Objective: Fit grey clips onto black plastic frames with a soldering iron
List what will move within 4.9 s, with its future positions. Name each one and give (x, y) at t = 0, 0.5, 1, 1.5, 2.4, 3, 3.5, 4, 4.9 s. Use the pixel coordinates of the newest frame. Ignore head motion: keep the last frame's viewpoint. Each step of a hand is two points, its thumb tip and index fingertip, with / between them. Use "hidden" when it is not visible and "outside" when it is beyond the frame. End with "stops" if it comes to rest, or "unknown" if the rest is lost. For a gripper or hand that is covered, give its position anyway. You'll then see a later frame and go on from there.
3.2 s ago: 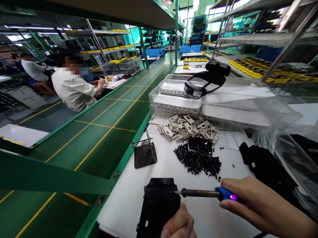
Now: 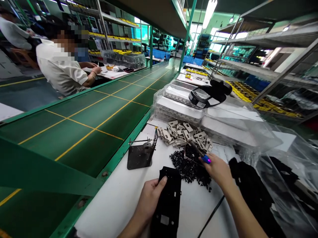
blue-handled soldering iron: (203, 157) (203, 150) (197, 150) (214, 160) (213, 154) (216, 171) (227, 182) (215, 196) (211, 200)
black plastic frame: (167, 204) (168, 205) (172, 203) (173, 197) (172, 200) (173, 203) (187, 204) (198, 218) (194, 220)
left hand: (169, 177)/(168, 191) (166, 188)/(158, 169) (168, 190)/(164, 174) (170, 183)/(163, 166) (169, 182)/(160, 167) (170, 186)/(162, 169) (184, 186)/(187, 169) (197, 191)/(199, 192) (194, 201)/(195, 205)
right hand: (202, 158)/(203, 162) (197, 152)/(200, 156) (194, 151)/(196, 153) (203, 157)/(203, 161) (205, 154)/(207, 158) (206, 170)/(208, 173) (214, 178)/(210, 183) (200, 194)/(200, 197) (197, 197)/(195, 204)

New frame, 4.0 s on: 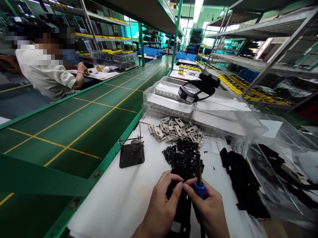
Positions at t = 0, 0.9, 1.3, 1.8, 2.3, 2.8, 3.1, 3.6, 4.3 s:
blue-handled soldering iron: (200, 185) (195, 190) (193, 187) (200, 185) (194, 187) (195, 191) (197, 192) (200, 191) (198, 190)
black plastic frame: (182, 207) (179, 210) (175, 203) (172, 203) (173, 207) (175, 211) (176, 214) (177, 213) (177, 216)
left hand: (181, 183)/(185, 184) (180, 192)/(181, 196) (175, 199)/(182, 198) (170, 196)/(176, 196) (172, 198)/(171, 171) (174, 192)/(177, 184) (174, 192)/(177, 185) (174, 188)/(176, 182) (174, 191)/(178, 185)
right hand: (185, 185)/(186, 188) (181, 188)/(182, 195) (180, 193)/(183, 197) (182, 186)/(181, 190) (178, 184)/(179, 186) (180, 187)/(180, 190) (181, 187)/(181, 191) (186, 187)/(184, 186) (182, 184)/(187, 187)

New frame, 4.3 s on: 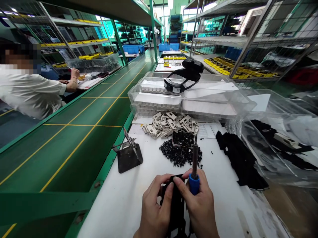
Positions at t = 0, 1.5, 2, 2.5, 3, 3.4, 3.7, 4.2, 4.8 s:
blue-handled soldering iron: (194, 178) (196, 174) (197, 177) (202, 182) (214, 171) (192, 176) (187, 177) stops
black plastic frame: (176, 208) (180, 211) (180, 213) (181, 214) (139, 207) (135, 218) (133, 219) stops
left hand: (171, 185)/(175, 179) (175, 190)/(176, 182) (175, 185)/(174, 181) (177, 185)/(180, 204) (140, 191)/(148, 209) (138, 226)/(145, 235) (138, 228)/outside (147, 225)/outside (145, 218)/outside
right hand: (178, 177)/(184, 178) (180, 180)/(189, 182) (179, 181)/(191, 184) (182, 183)/(190, 187) (210, 181)/(212, 173) (192, 184)/(201, 182) (187, 186)/(196, 183) stops

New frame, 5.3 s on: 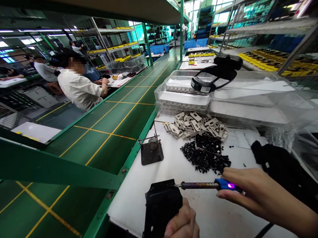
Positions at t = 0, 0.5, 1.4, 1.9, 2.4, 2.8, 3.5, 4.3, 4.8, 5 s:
blue-handled soldering iron: (218, 185) (218, 184) (217, 184) (196, 130) (188, 129) (218, 179) (240, 182) (231, 189) (233, 185) (229, 183)
black plastic frame: (160, 210) (161, 209) (161, 209) (169, 191) (184, 194) (201, 196) (202, 189) (205, 197) (206, 203) (207, 206)
grey plastic clip: hidden hidden hidden hidden (179, 133) (202, 173) (207, 176) (212, 182) (215, 178) (212, 181)
left hand: (170, 213)/(164, 235) (172, 211)/(167, 234) (172, 211)/(167, 232) (155, 166)/(165, 179) unknown
right hand: (217, 194)/(230, 195) (218, 193)/(232, 194) (216, 192)/(230, 193) (188, 133)/(193, 138) (178, 129)/(182, 134) (207, 183)/(207, 174) (216, 179)/(223, 182) (217, 184)/(221, 193) (215, 179)/(219, 189) (213, 178)/(218, 191)

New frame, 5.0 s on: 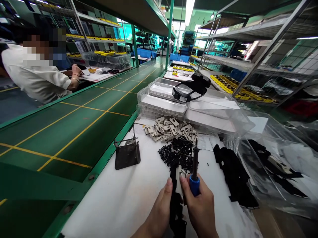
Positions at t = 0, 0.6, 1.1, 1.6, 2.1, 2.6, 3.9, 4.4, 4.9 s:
blue-handled soldering iron: (195, 180) (189, 179) (199, 191) (206, 206) (212, 211) (213, 217) (200, 202) (212, 196) (223, 189)
black plastic frame: (176, 203) (171, 204) (173, 203) (181, 208) (184, 214) (183, 210) (178, 204) (144, 210) (145, 214)
grey plastic clip: (182, 180) (175, 180) (180, 184) hidden hidden hidden hidden hidden hidden
left hand: (172, 180)/(180, 183) (162, 177)/(178, 187) (175, 180)/(174, 171) (187, 183)/(185, 186) (185, 183)/(187, 186) (184, 182)/(185, 185) (178, 178)/(181, 184) (162, 186)/(161, 190) (167, 192)/(164, 193)
right hand: (183, 177)/(186, 188) (178, 176)/(182, 189) (189, 190)/(185, 193) (184, 204)/(193, 205) (189, 204)/(203, 216) (186, 204)/(201, 220) (184, 194)/(190, 200) unknown

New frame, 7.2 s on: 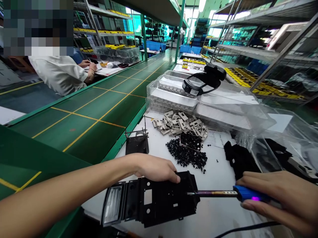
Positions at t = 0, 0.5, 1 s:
black plastic frame: (157, 200) (155, 206) (154, 205)
left hand: (182, 183)/(176, 186) (182, 184)/(168, 188) (179, 188)/(168, 195)

